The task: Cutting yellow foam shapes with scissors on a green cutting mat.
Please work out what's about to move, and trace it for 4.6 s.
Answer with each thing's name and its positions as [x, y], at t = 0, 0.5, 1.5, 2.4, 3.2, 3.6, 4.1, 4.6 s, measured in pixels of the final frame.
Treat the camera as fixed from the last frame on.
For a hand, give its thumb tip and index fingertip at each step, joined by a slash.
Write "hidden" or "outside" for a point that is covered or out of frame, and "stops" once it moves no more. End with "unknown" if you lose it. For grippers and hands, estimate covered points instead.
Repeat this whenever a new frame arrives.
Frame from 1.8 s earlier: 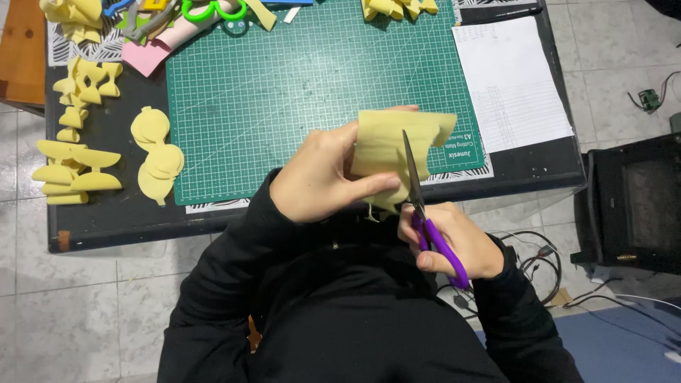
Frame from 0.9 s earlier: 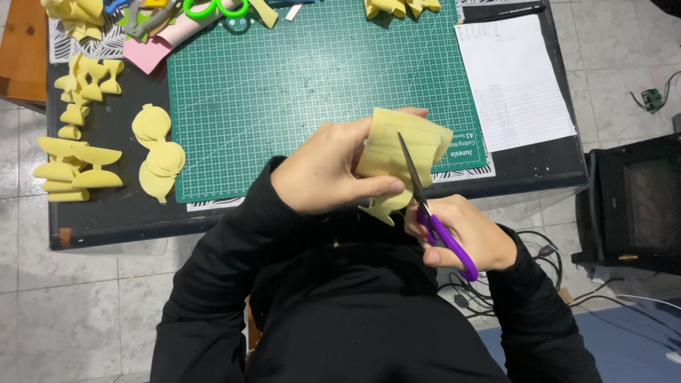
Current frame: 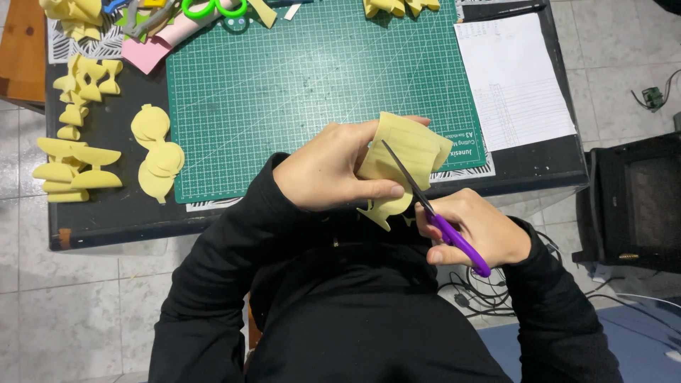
purple-handled scissors: [429, 209] [428, 207] [410, 207] [411, 205] [407, 202] [415, 203] [420, 207] [424, 208]
yellow foam sheet piece: [401, 162] [401, 158] [392, 170] [395, 168] [401, 160] [396, 167] [397, 170] [388, 177]
left hand: [396, 198]/[420, 123] [393, 176]/[409, 118] [393, 178]/[389, 174] [405, 185]/[397, 179] [398, 171]/[395, 177] [385, 176]/[377, 183] [386, 177]/[377, 185] [383, 176]/[381, 182]
right hand: [422, 262]/[439, 242] [422, 259]/[433, 240] [390, 245]/[389, 256] [382, 234]/[393, 258] [379, 239]/[390, 230] [403, 248]/[412, 235] [412, 252]/[430, 238] [412, 247]/[433, 243]

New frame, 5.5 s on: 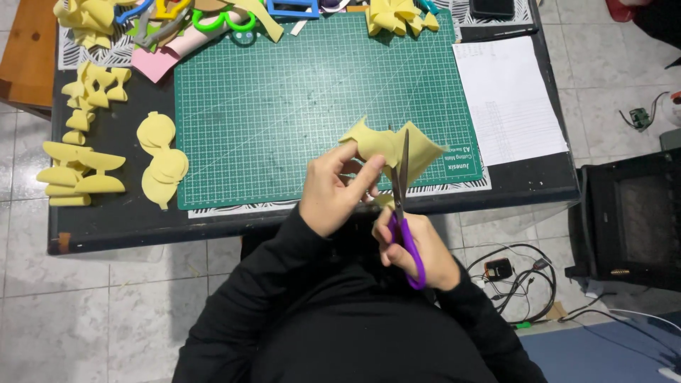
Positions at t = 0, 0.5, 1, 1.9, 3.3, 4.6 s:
purple-handled scissors: [400, 210] [418, 213] [416, 210] [415, 211] [416, 211] [407, 211]
yellow foam sheet piece: [390, 151] [396, 170] [395, 167] [394, 167] [394, 164] [393, 170]
left hand: [379, 159]/[376, 171] [385, 167]/[369, 178] [385, 173]/[370, 183] [390, 174]/[372, 186] [391, 177]/[374, 190] [397, 181]/[382, 196]
right hand: [383, 254]/[386, 246] [407, 263]/[419, 244] [405, 260]/[415, 239] [402, 265]/[413, 239] [399, 260]/[415, 247] [407, 259]/[388, 251]

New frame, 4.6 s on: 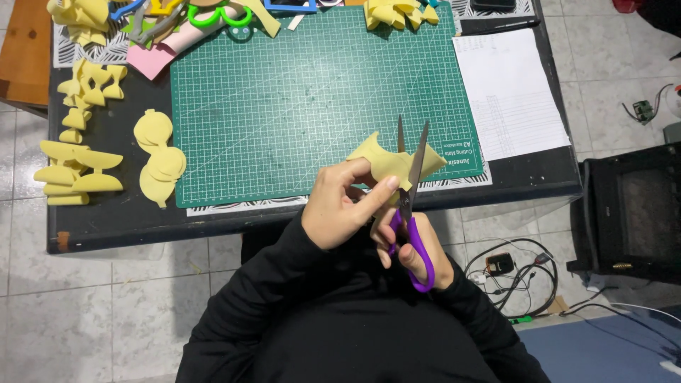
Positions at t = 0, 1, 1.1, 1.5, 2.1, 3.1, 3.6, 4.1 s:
yellow foam sheet piece: [392, 166] [375, 157] [375, 157] [377, 157] [385, 158] [392, 161] [390, 161] [399, 163]
left hand: [395, 178]/[381, 193] [395, 174]/[379, 114] [395, 175]/[381, 116] [393, 178]/[384, 114] [400, 190]/[384, 106] [396, 190]/[388, 104] [397, 186]/[393, 102] [399, 184]/[400, 102]
right hand: [406, 256]/[387, 248] [399, 256]/[394, 243] [402, 256]/[397, 246] [397, 260]/[402, 253] [407, 263]/[395, 241] [407, 263]/[398, 243] [404, 262]/[413, 250] [413, 263]/[408, 239]

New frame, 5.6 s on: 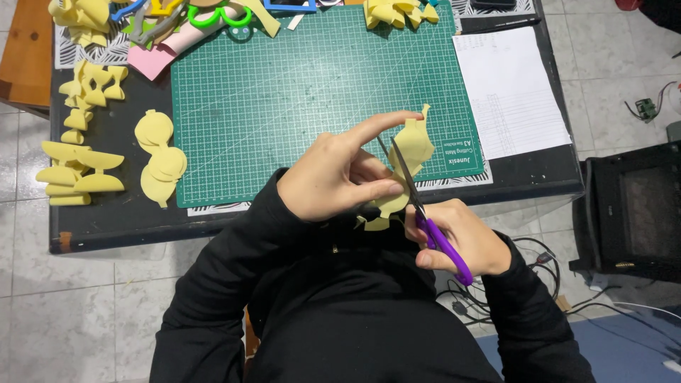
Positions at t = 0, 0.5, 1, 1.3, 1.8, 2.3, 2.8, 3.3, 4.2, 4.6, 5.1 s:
purple-handled scissors: [420, 212] [420, 213] [423, 212] [423, 211] [407, 212] [405, 216] [401, 216] [404, 214] stops
left hand: [397, 192]/[412, 112] [395, 200]/[420, 124] [395, 202]/[419, 129] [396, 192]/[414, 123] [391, 183]/[384, 161] [390, 164]/[390, 161] [395, 182]/[392, 179] [398, 186]/[393, 184] [396, 188]/[392, 187] [402, 171]/[397, 169] [403, 176]/[401, 163]
right hand: [412, 263]/[422, 247] [425, 268]/[424, 241] [419, 266]/[436, 244] [417, 263]/[433, 243] [389, 258]/[403, 248] [386, 264]/[396, 253] [387, 264]/[386, 251] [390, 263]/[386, 246] [386, 256]/[396, 249] [390, 256]/[395, 243] [391, 255]/[395, 245]

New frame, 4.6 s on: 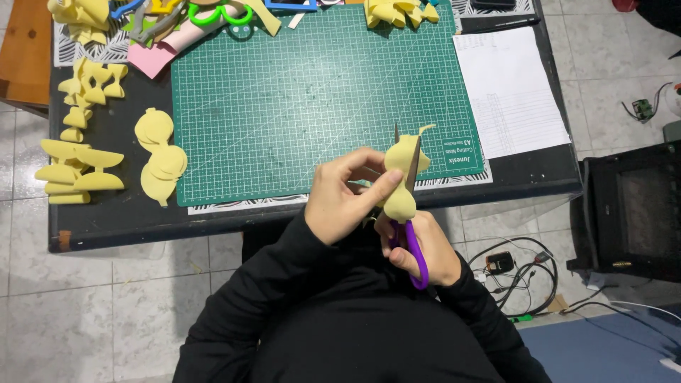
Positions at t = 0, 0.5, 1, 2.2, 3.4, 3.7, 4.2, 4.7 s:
right hand: [387, 257]/[392, 244] [388, 256]/[392, 246] [386, 253]/[391, 243] [383, 250]/[396, 243] [390, 256]/[382, 240] [401, 251]/[378, 237] [400, 252]/[376, 237] [401, 250]/[382, 241]

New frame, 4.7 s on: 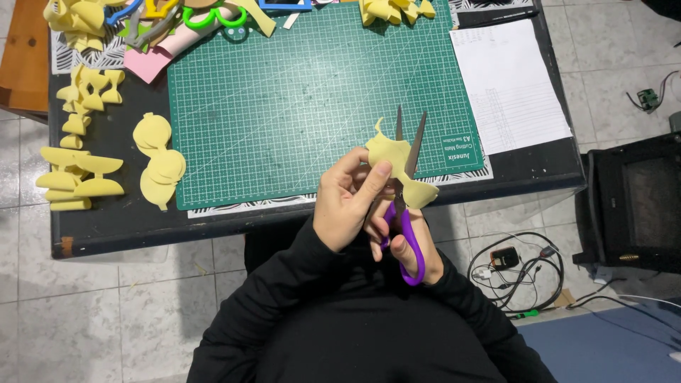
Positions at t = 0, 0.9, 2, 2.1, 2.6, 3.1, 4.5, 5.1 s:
left hand: [385, 165]/[389, 167] [389, 167]/[393, 170] [395, 169]/[387, 124] [394, 169]/[385, 121] [390, 168]/[385, 110] [394, 162]/[380, 102] [404, 164]/[395, 105] [407, 179]/[392, 103]
right hand: [399, 246]/[381, 237] [401, 247]/[389, 237] [409, 252]/[392, 233] [409, 250]/[394, 235] [404, 255]/[409, 246] [395, 253]/[401, 244] [396, 252]/[390, 234] [407, 252]/[404, 245]

